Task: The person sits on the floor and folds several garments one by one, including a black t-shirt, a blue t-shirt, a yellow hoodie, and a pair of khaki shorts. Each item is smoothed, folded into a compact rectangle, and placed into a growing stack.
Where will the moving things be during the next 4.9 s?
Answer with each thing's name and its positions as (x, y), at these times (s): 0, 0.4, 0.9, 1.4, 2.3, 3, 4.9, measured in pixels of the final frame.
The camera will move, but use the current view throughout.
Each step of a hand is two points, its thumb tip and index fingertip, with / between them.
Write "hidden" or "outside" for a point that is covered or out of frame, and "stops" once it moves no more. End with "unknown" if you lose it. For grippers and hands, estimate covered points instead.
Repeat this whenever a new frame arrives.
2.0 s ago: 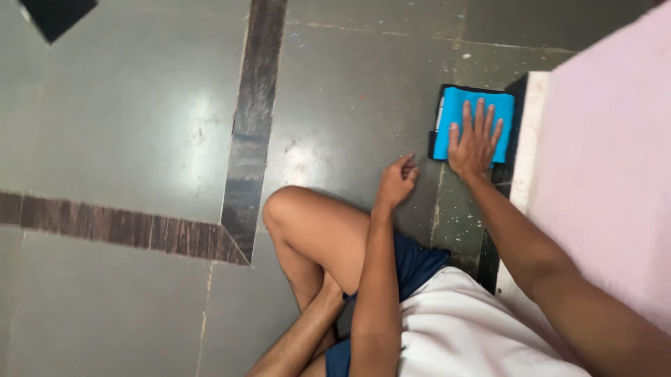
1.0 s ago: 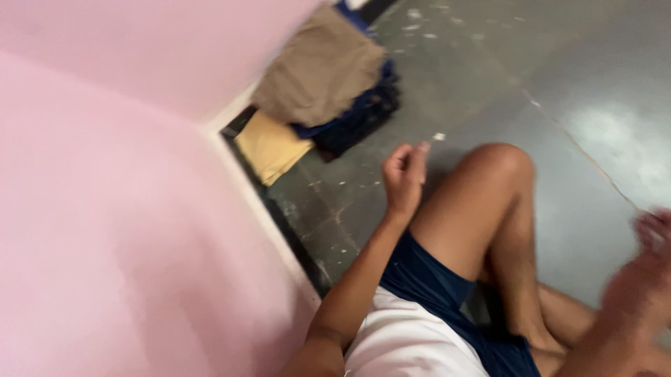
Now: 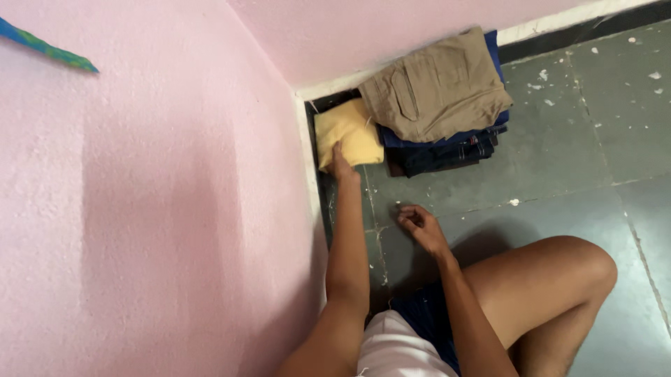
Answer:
yellow printed hoodie: (349, 134) (382, 167) (620, 254) (640, 343) outside outside outside
left hand: (338, 137)/(335, 138) (361, 169)/(367, 150) (646, 231)/(655, 216) (621, 318)/(616, 319) outside (662, 302)/(657, 294) outside
right hand: (403, 218)/(402, 209) (448, 196)/(431, 183) outside outside outside outside outside

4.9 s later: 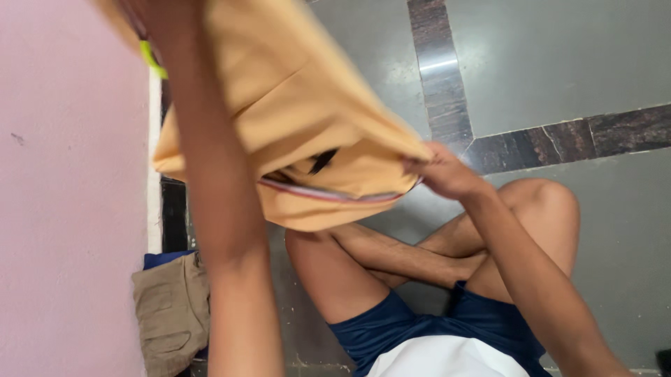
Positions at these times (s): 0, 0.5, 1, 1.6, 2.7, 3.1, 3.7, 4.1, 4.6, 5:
yellow printed hoodie: (299, 120) (402, 126) (400, 119) (399, 100) (409, 106) (411, 108) (407, 116) (402, 108) (394, 104) (387, 105)
left hand: (161, 7)/(160, 5) (306, 145)/(310, 138) (306, 201)/(290, 182) (349, 157)/(340, 148) (318, 190)/(296, 151) (314, 192)/(295, 145) (313, 196)/(299, 141) (308, 189)/(293, 136) (306, 189)/(288, 136) (307, 177)/(301, 142)
right hand: (405, 169)/(395, 163) (507, 116)/(504, 118) (415, 176)/(412, 155) (417, 148)/(405, 140) (571, 82)/(572, 75) (430, 112)/(425, 97) (344, 50)/(347, 58) (377, 150)/(386, 133) (601, 76)/(612, 69) (558, 116)/(562, 105)

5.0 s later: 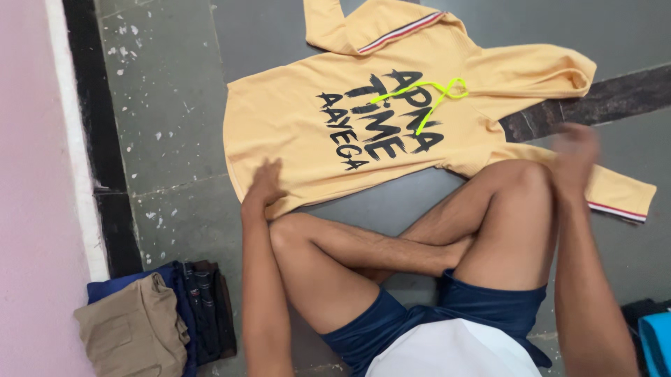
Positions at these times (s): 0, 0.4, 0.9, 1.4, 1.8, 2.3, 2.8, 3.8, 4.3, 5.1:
yellow printed hoodie: (372, 120) (373, 110) (362, 83) (369, 77) (362, 78) (372, 99) (377, 110) (379, 92) (375, 96) (373, 110)
left hand: (283, 197)/(275, 156) (297, 200)/(283, 150) (280, 153)/(270, 111) (272, 173)/(268, 167) (275, 171)/(268, 171) (272, 196)/(265, 183) (327, 160)/(317, 155) (281, 114)/(262, 108) (271, 95)/(262, 98) (294, 159)/(283, 144)
right hand: (560, 142)/(565, 129) (444, 135)/(473, 101) (432, 97)/(456, 60) (530, 107)/(528, 98) (571, 161)/(601, 151) (644, 221)/(664, 225) (636, 65)/(651, 68) (459, 153)/(464, 149) (462, 155)/(469, 156) (453, 158)/(455, 157)

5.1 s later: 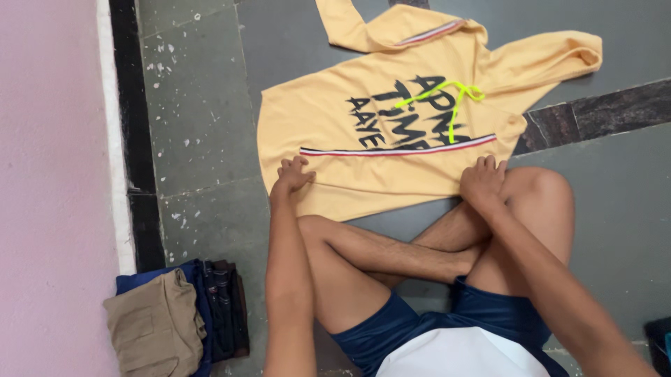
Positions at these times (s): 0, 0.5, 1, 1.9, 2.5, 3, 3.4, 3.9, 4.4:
yellow printed hoodie: (393, 131) (391, 134) (387, 146) (398, 132) (392, 135) (388, 145) (398, 158) (411, 133) (393, 136)
left hand: (316, 176)/(305, 161) (350, 191)/(321, 147) (349, 195)/(322, 148) (378, 140)/(373, 132) (274, 118)/(279, 111) (302, 182)/(294, 175) (279, 188)/(267, 180) (291, 184)/(287, 173) (276, 185)/(271, 184)
right hand: (472, 178)/(473, 178) (385, 85)/(381, 70) (389, 109)/(380, 99) (422, 189)/(410, 176) (417, 181)/(408, 172) (430, 148)/(425, 145) (483, 63)/(438, 62) (474, 125)/(483, 110) (410, 205)/(411, 183)

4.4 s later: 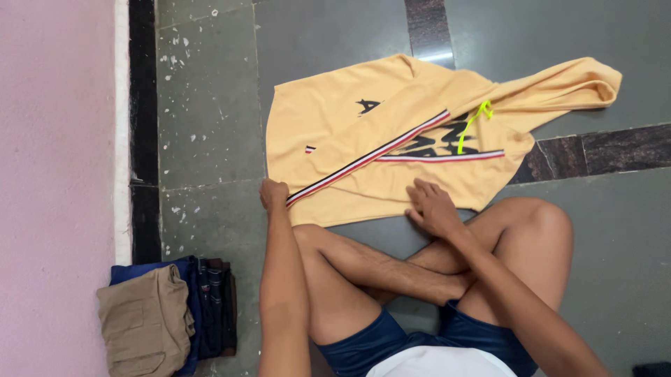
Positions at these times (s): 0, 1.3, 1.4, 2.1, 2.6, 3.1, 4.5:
yellow printed hoodie: (396, 141) (401, 138) (398, 138) (384, 142) (394, 154) (382, 142) (372, 147)
left hand: (278, 185)/(273, 184) (291, 125)/(290, 113) (289, 135)/(286, 126) (293, 236)/(289, 219) (297, 238)/(287, 217) (303, 234)/(288, 213) (282, 231)/(282, 227)
right hand: (409, 211)/(412, 190) (449, 175)/(453, 157) (449, 176)/(452, 157) (444, 168)/(443, 151) (581, 110)/(594, 117) (411, 150)/(414, 116) (466, 193)/(466, 188)

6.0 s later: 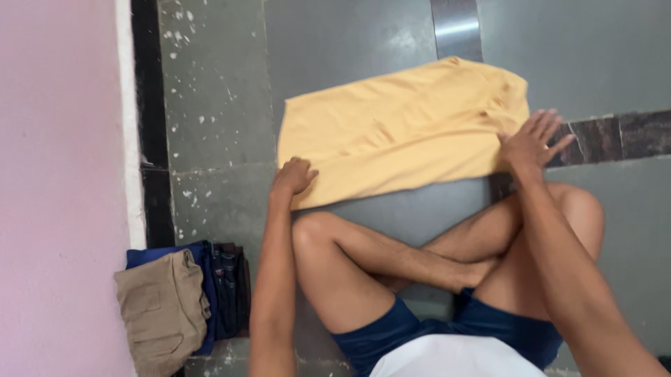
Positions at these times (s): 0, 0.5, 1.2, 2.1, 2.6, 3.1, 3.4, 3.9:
yellow printed hoodie: (404, 134) (417, 147) (421, 145) (407, 147) (423, 143) (426, 120) (420, 128) (417, 119)
left hand: (314, 174)/(305, 163) (340, 116)/(337, 86) (300, 168)/(300, 165) (355, 178)/(320, 142) (322, 166)/(301, 167) (317, 144)/(309, 132) (335, 146)/(324, 129) (372, 173)/(361, 136)
right hand: (500, 136)/(542, 115) (489, 107)/(490, 77) (497, 142)/(499, 136) (503, 108)/(543, 90) (369, 186)/(374, 153) (338, 175)/(355, 140) (334, 171)/(335, 157) (369, 162)/(373, 145)

